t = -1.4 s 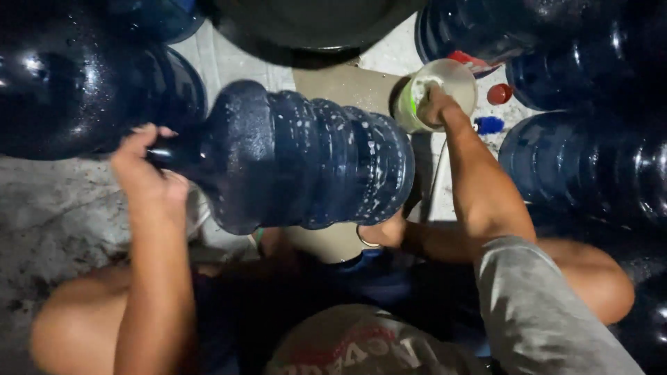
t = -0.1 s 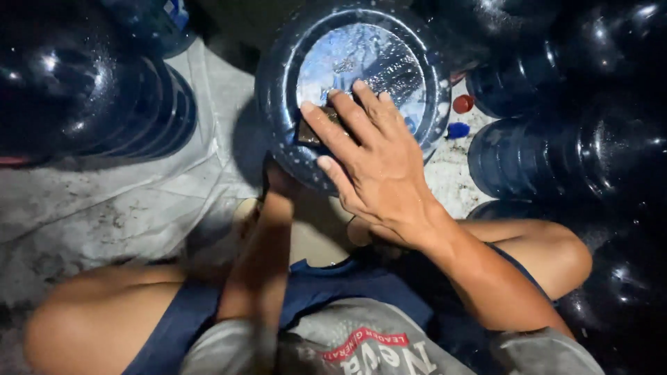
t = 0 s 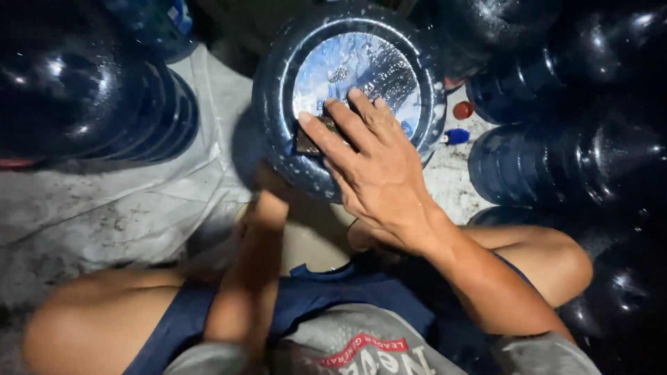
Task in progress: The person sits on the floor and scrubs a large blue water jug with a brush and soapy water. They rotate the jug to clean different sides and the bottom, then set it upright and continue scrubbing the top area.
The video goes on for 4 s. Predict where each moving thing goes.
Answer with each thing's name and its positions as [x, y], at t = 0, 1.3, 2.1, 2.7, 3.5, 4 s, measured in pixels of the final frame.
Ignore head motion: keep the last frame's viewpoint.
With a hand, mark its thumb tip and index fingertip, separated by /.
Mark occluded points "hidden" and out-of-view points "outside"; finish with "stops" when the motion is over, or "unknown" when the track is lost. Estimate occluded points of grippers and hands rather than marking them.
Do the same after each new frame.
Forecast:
large blue soapy water jug: [348, 106] [336, 124] [348, 126] [354, 130] [352, 131] [328, 108]
small dark scrubbing brush: [318, 136] [376, 58] [345, 175] [406, 65] [382, 201] [416, 124]
left hand: [240, 124]/[261, 117] [304, 156]/[302, 106] [285, 153]/[301, 115] [298, 160]/[304, 119] [281, 146]/[308, 113] [291, 119]/[276, 74]
right hand: [330, 157]/[307, 120] [393, 118]/[369, 70] [362, 218]/[337, 164] [403, 137]/[386, 78] [402, 214]/[379, 185] [417, 151]/[437, 127]

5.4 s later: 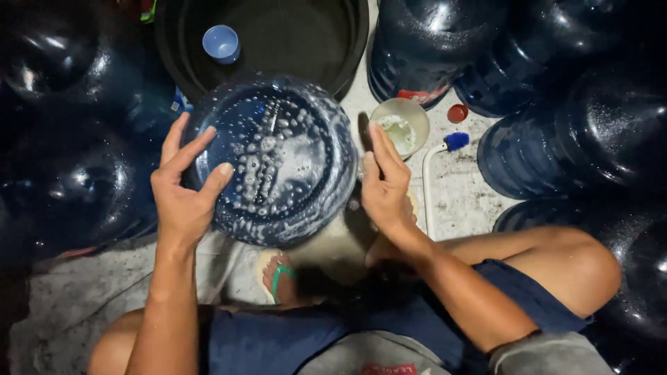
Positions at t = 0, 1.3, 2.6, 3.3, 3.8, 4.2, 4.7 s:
large blue soapy water jug: [271, 162] [265, 180] [272, 180] [279, 181] [276, 177] [272, 161] [284, 164]
small dark scrubbing brush: [366, 135] [333, 188] [318, 248] [321, 234] [347, 170] [339, 228] [376, 164]
left hand: [230, 167]/[209, 131] [297, 122]/[308, 88] [312, 155]/[310, 106] [310, 166]/[310, 118] [306, 162]/[306, 115] [307, 162]/[317, 118] [323, 178]/[341, 140]
right hand: [367, 162]/[367, 137] [347, 206]/[344, 190] [314, 240]/[351, 239] [322, 248]/[315, 221] [373, 206]/[353, 187] [365, 218]/[360, 206] [389, 203]/[378, 181]

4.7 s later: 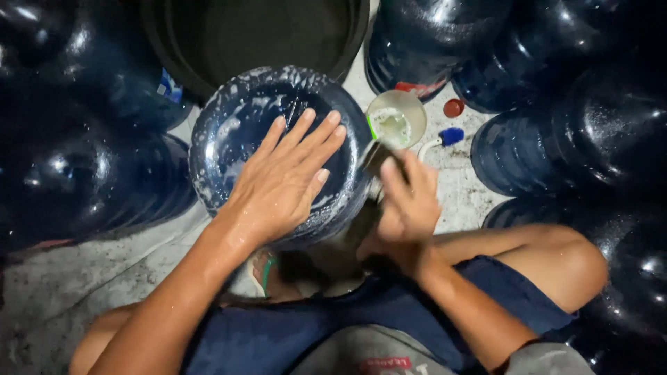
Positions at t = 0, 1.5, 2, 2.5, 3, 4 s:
large blue soapy water jug: [281, 156] [279, 149] [284, 160] [297, 177] [266, 174] [257, 181]
small dark scrubbing brush: [377, 158] [343, 209] [314, 233] [371, 127] [345, 230] [355, 176]
left hand: [322, 172]/[343, 133] [305, 149]/[312, 104] [311, 174]/[324, 131] [322, 194]/[335, 147] [292, 189]/[299, 137] [294, 197]/[313, 152]
right hand: [389, 199]/[379, 177] [355, 221]/[351, 206] [341, 231]/[336, 218] [387, 184]/[363, 143] [360, 243]/[360, 214] [364, 212]/[355, 193]

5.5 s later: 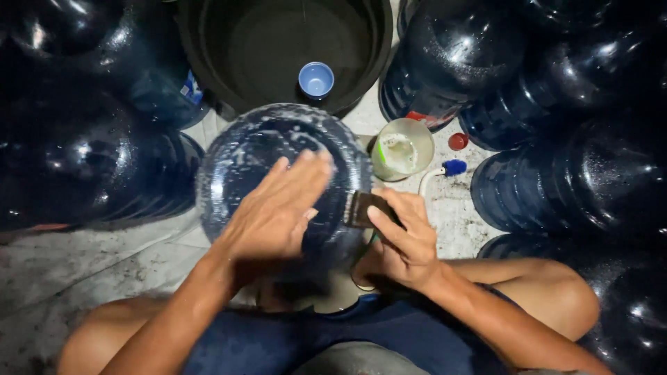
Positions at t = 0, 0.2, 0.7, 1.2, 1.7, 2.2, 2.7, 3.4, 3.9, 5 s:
large blue soapy water jug: [286, 192] [274, 187] [293, 201] [293, 210] [333, 252] [330, 251] [286, 187] [294, 171] [336, 171] [269, 174]
small dark scrubbing brush: [366, 209] [334, 259] [384, 161] [364, 182] [300, 172] [321, 162] [412, 147] hidden hidden [394, 149]
left hand: [318, 212]/[332, 171] [315, 207]/[326, 156] [324, 215]/[338, 172] [325, 238]/[357, 198] [361, 272]/[397, 242] [365, 267]/[391, 230] [303, 176]/[319, 138] [325, 156]/[335, 119] [250, 221]/[237, 206] [309, 177]/[283, 167]
right hand: [379, 235]/[369, 211] [355, 249]/[362, 226] [396, 199]/[390, 175] [393, 198]/[374, 175] [341, 179]/[297, 164] [341, 169]/[308, 160] [438, 163]/[426, 144] [434, 143]/[428, 137] [364, 148]/[374, 95] [399, 156]/[402, 144]

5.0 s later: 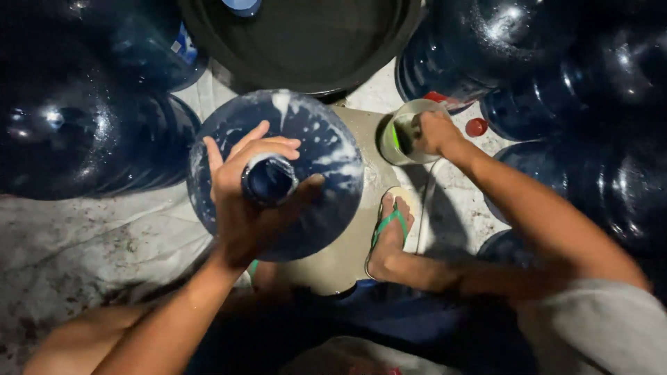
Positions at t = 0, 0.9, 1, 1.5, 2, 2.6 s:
large blue soapy water jug: [276, 174] [265, 160] [261, 160] [263, 162] [265, 159] [271, 161]
small dark scrubbing brush: [407, 133] [335, 127] [310, 126] [289, 209] [348, 208] [447, 154]
left hand: [325, 182]/[293, 165] [262, 142]/[282, 92] [245, 132]/[277, 92] [261, 136]/[292, 105] [306, 172]/[291, 107] [321, 156]/[294, 120]
right hand: [412, 142]/[417, 128] [352, 149]/[347, 111] [312, 162]/[323, 117] [299, 207]/[298, 198] [335, 207]/[339, 210] [440, 169]/[456, 151]

